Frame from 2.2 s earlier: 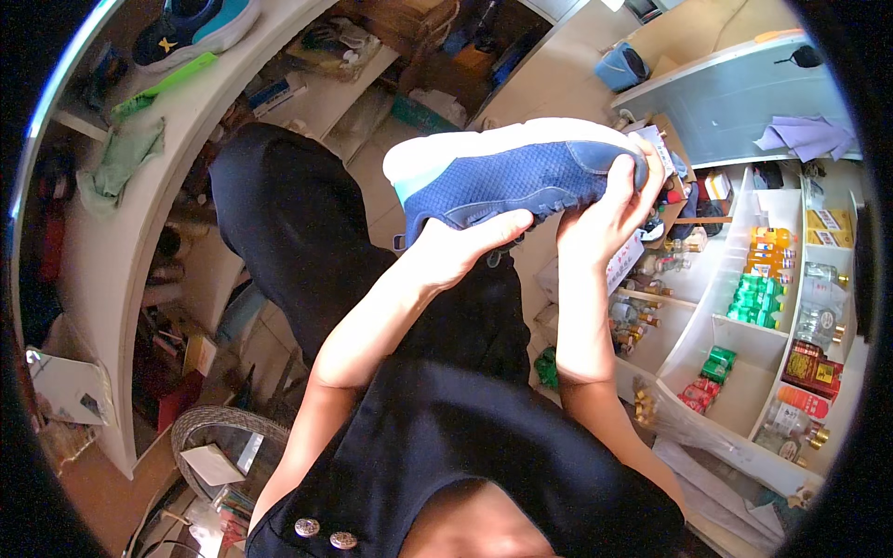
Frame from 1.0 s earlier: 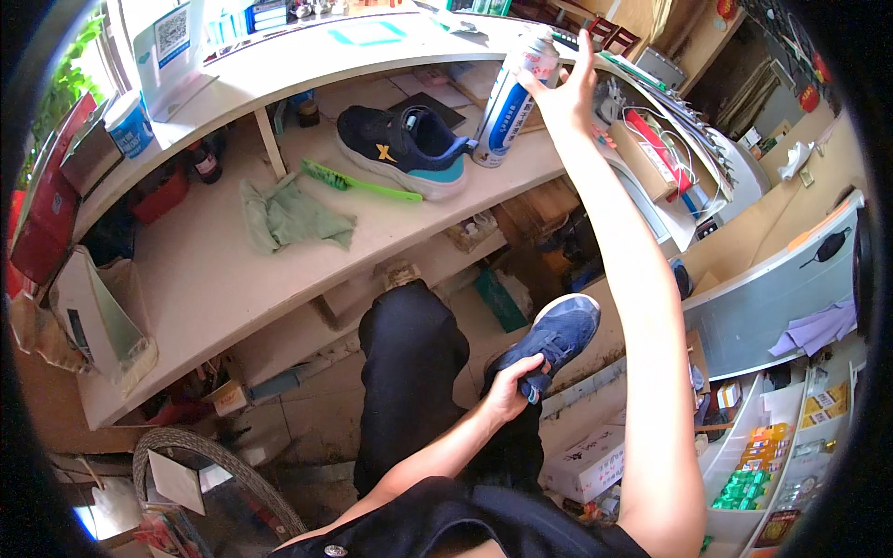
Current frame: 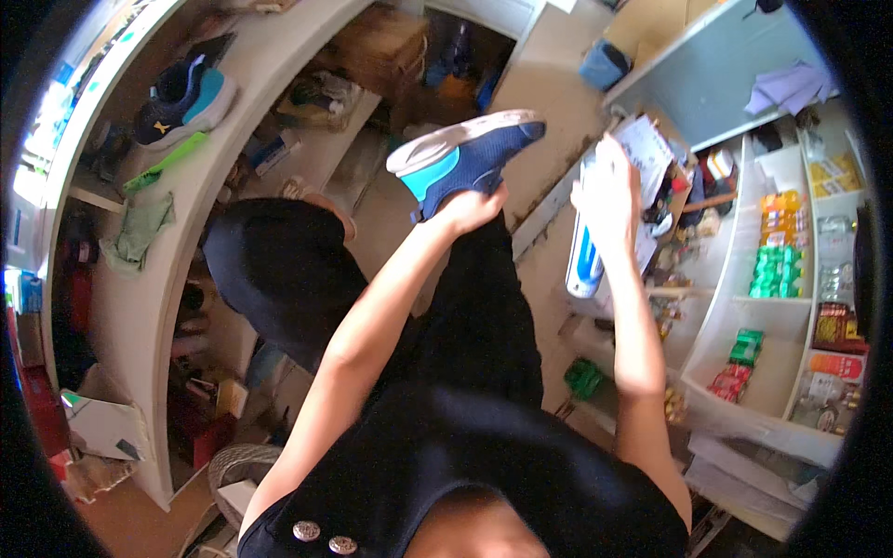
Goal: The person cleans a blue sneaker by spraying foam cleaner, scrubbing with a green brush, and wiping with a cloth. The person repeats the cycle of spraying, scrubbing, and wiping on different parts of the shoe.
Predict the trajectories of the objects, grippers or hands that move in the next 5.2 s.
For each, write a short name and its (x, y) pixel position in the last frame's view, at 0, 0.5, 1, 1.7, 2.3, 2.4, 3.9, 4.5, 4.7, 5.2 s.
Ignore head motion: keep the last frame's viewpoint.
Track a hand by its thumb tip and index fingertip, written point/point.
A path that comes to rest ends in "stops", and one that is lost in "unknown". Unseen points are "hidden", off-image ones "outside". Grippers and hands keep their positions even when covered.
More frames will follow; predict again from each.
blue sneaker with white sole: (463, 158) (474, 183) (472, 180) (467, 174) (462, 159) (462, 159) (440, 125) (406, 120) (387, 123) (399, 101)
white and blue spray can: (590, 226) (570, 227) (557, 230) (560, 230) (576, 231) (577, 231) (521, 255) (529, 75) outside (275, 28)
left hand: (506, 188)/(502, 159) (513, 209)/(509, 186) (513, 202)/(514, 170) (508, 196)/(513, 158) (489, 190)/(488, 161) (487, 189)/(486, 163) (396, 134)/(419, 117) (372, 138)/(397, 113) (370, 141)/(387, 120) (379, 138)/(398, 111)
right hand: (582, 175)/(605, 138) (543, 188)/(553, 137) (521, 191)/(529, 140) (535, 188)/(550, 129) (552, 187)/(566, 132) (553, 186)/(568, 132) (496, 213)/(507, 156) (523, 45)/outside outside outside

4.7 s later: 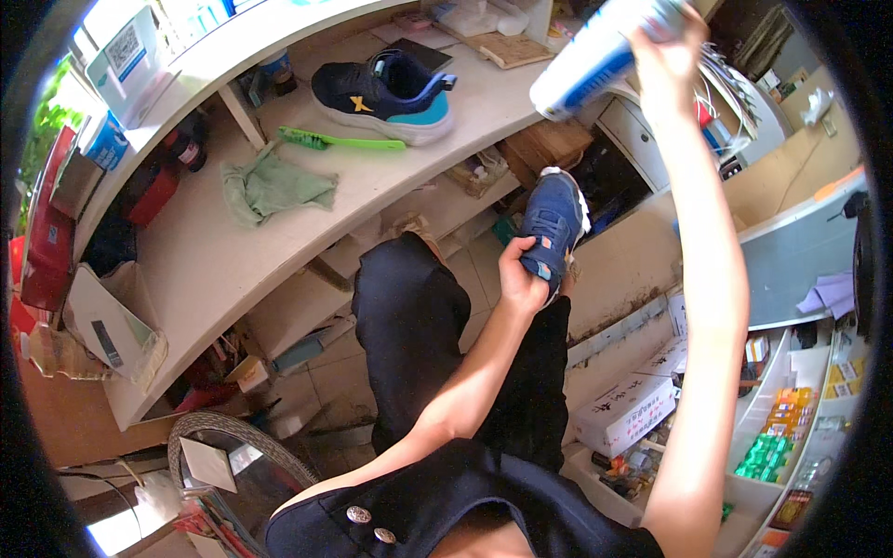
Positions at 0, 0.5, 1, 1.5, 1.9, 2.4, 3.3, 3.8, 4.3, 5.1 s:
blue sneaker with white sole: (553, 229) (587, 227) (600, 235) (619, 260) (632, 268) (625, 260) (589, 256) (597, 268) (602, 271) (617, 268)
white and blue spray can: (603, 56) (503, 81) (499, 75) stops
left hand: (535, 238)/(551, 224) (561, 250)/(578, 232) (559, 251)/(593, 227) (575, 271)/(609, 249) (580, 278)/(616, 263) (574, 269)/(609, 251) (603, 295)/(607, 298) (609, 315)/(619, 296) (609, 326)/(626, 291) (615, 301)/(626, 284)
right hand: (634, 32)/(672, 8) (499, 2)/outside (640, 233)/(644, 213) (658, 250)/(665, 246) (699, 258)/(700, 258) (639, 280)/(660, 247) (626, 300)/(611, 305) (628, 289)/(630, 264) (622, 296)/(626, 272) (381, 157)/(368, 139)

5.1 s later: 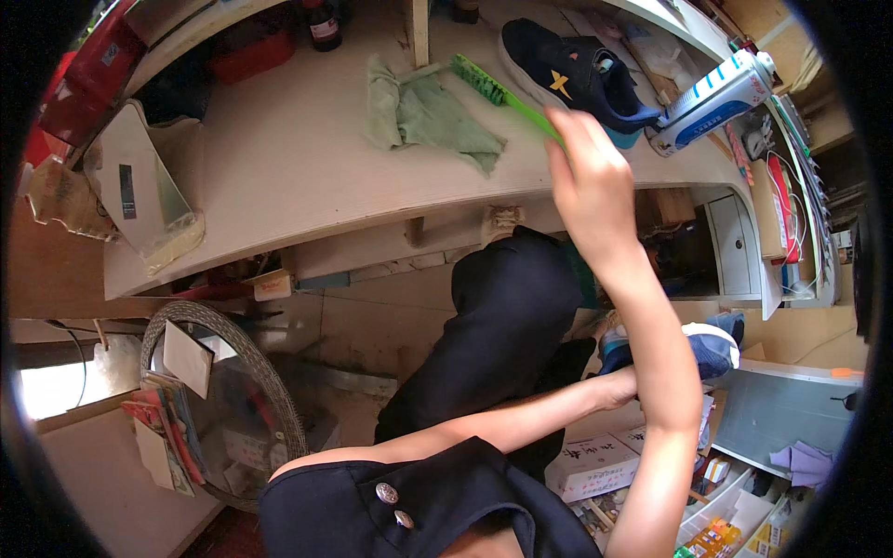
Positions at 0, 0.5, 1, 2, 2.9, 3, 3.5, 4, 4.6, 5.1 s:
blue sneaker with white sole: (684, 350) (633, 334) (655, 344) (648, 355) (635, 361) (640, 378) (638, 378) (644, 382) (642, 376) (637, 371)
green scrub brush: (519, 106) (695, 260) (709, 402) (725, 408) (711, 400) (698, 396) (680, 393) (687, 378) (701, 390) (701, 400)
left hand: (670, 378)/(682, 366) (659, 376)/(663, 364) (650, 391)/(644, 381) (650, 401)/(642, 392) (641, 404)/(649, 392) (647, 409)/(660, 401) (655, 429)/(675, 410) (638, 425)/(662, 419) (641, 415)/(661, 400) (652, 406)/(674, 396)
right hand: (560, 144)/(557, 119) (695, 320)/(720, 288) (694, 417)/(717, 402) (708, 419)/(713, 414) (702, 414)/(707, 410) (694, 411)/(699, 404) (676, 407)/(682, 394) (684, 403)/(692, 391) (686, 407)/(693, 398) (698, 408)/(702, 398)

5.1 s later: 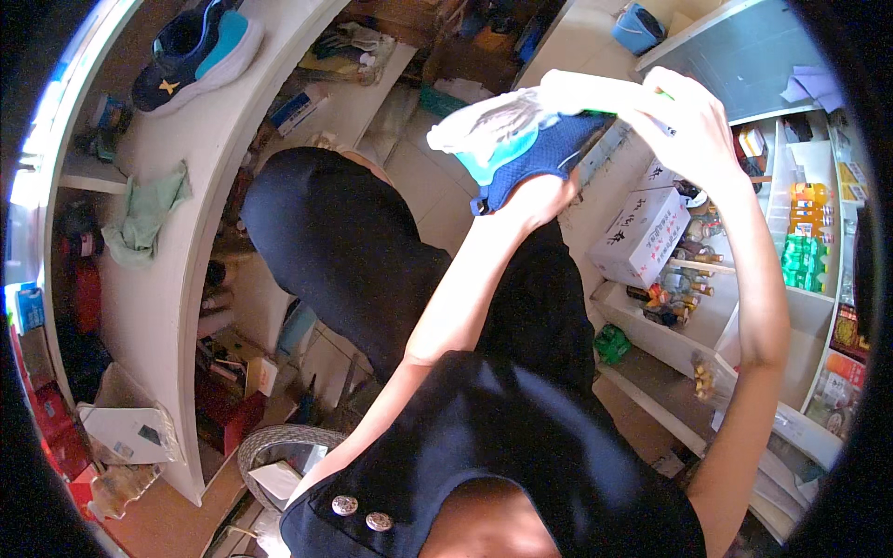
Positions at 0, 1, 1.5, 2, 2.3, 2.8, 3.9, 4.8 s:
blue sneaker with white sole: (516, 139) (508, 128) (493, 124) (488, 125) (493, 124) (501, 103) (494, 94) (499, 85)
green scrub brush: (614, 96) (605, 92) (612, 78) (610, 80) (640, 82) (642, 58) (589, 38) (567, 102)
left hand: (575, 152)/(587, 121) (566, 154)/(559, 126) (552, 144)/(542, 125) (550, 150)/(534, 132) (556, 146)/(545, 135) (538, 141)/(537, 123) (534, 130)/(531, 107) (457, 102)/(484, 90)
right hand: (620, 106)/(612, 93) (643, 97)/(651, 88) (638, 99)/(660, 101) (656, 87)/(679, 93) (667, 93)/(690, 99) (634, 91)/(654, 93) (586, 72)/(596, 64) (569, 123)/(577, 88)

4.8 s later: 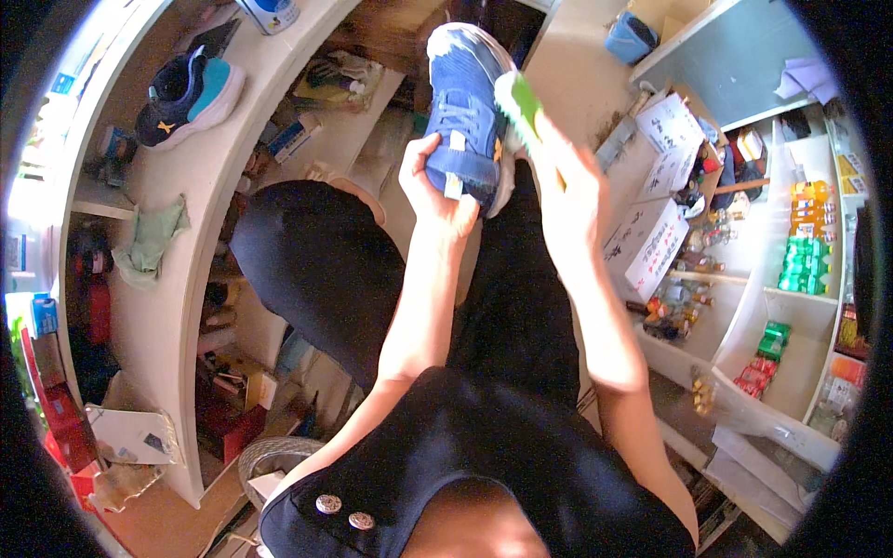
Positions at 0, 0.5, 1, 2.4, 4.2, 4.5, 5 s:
blue sneaker with white sole: (467, 117) (470, 130) (450, 128) (469, 138) (491, 160) (466, 141) (481, 145)
green scrub brush: (533, 128) (521, 80) (511, 123) (544, 118) (555, 94) (571, 128) (577, 122)
left hand: (426, 136)/(453, 122) (417, 137)/(433, 127) (424, 144)/(455, 133) (434, 157)/(453, 132) (447, 166)/(459, 151) (443, 150)/(456, 139) (452, 159)/(466, 148)
right hand: (536, 150)/(542, 114) (529, 114)/(530, 80) (527, 139)/(526, 105) (544, 132)/(548, 92) (572, 141)/(571, 100) (584, 145)/(583, 106) (581, 142)/(580, 103)

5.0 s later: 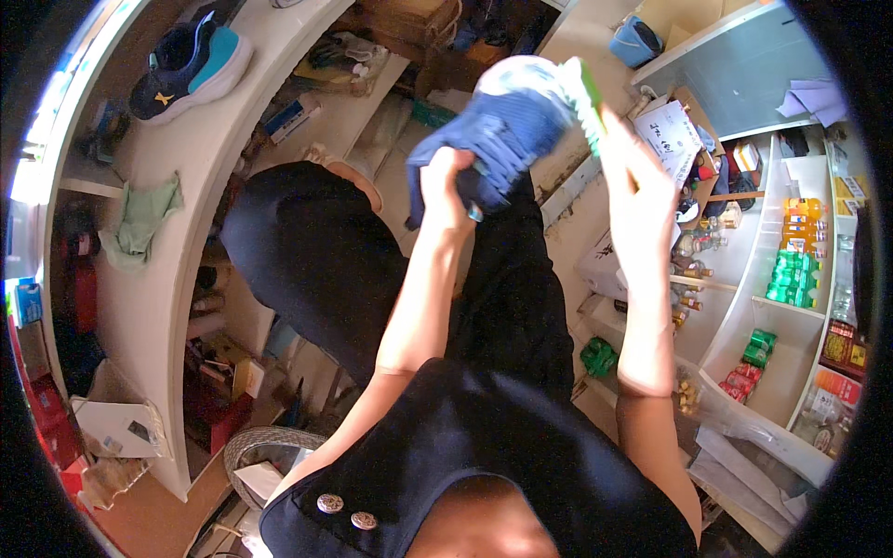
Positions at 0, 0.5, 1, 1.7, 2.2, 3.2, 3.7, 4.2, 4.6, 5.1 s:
blue sneaker with white sole: (493, 137) (473, 132) (495, 143) (490, 122) (499, 106) (514, 117) (486, 118) (476, 119) (483, 103) (460, 131)
green scrub brush: (596, 123) (532, 172) (543, 133) (527, 210) (549, 135) (540, 127) (538, 164) (582, 177) (566, 158) (561, 174)
left hand: (462, 149)/(476, 138) (426, 139)/(456, 120) (446, 149)/(477, 135) (433, 141)/(468, 127) (454, 134)/(490, 110) (390, 129)/(501, 112) (446, 133)/(465, 118) (423, 122)/(444, 104) (460, 147)/(508, 102) (501, 137)/(500, 113)
right hand: (598, 142)/(600, 104) (533, 196)/(535, 162) (547, 167)/(551, 128) (521, 232)/(527, 193) (547, 169)/(552, 126) (545, 157)/(541, 129) (535, 189)/(545, 156) (589, 197)/(580, 158) (576, 155)/(552, 136) (554, 200)/(568, 158)

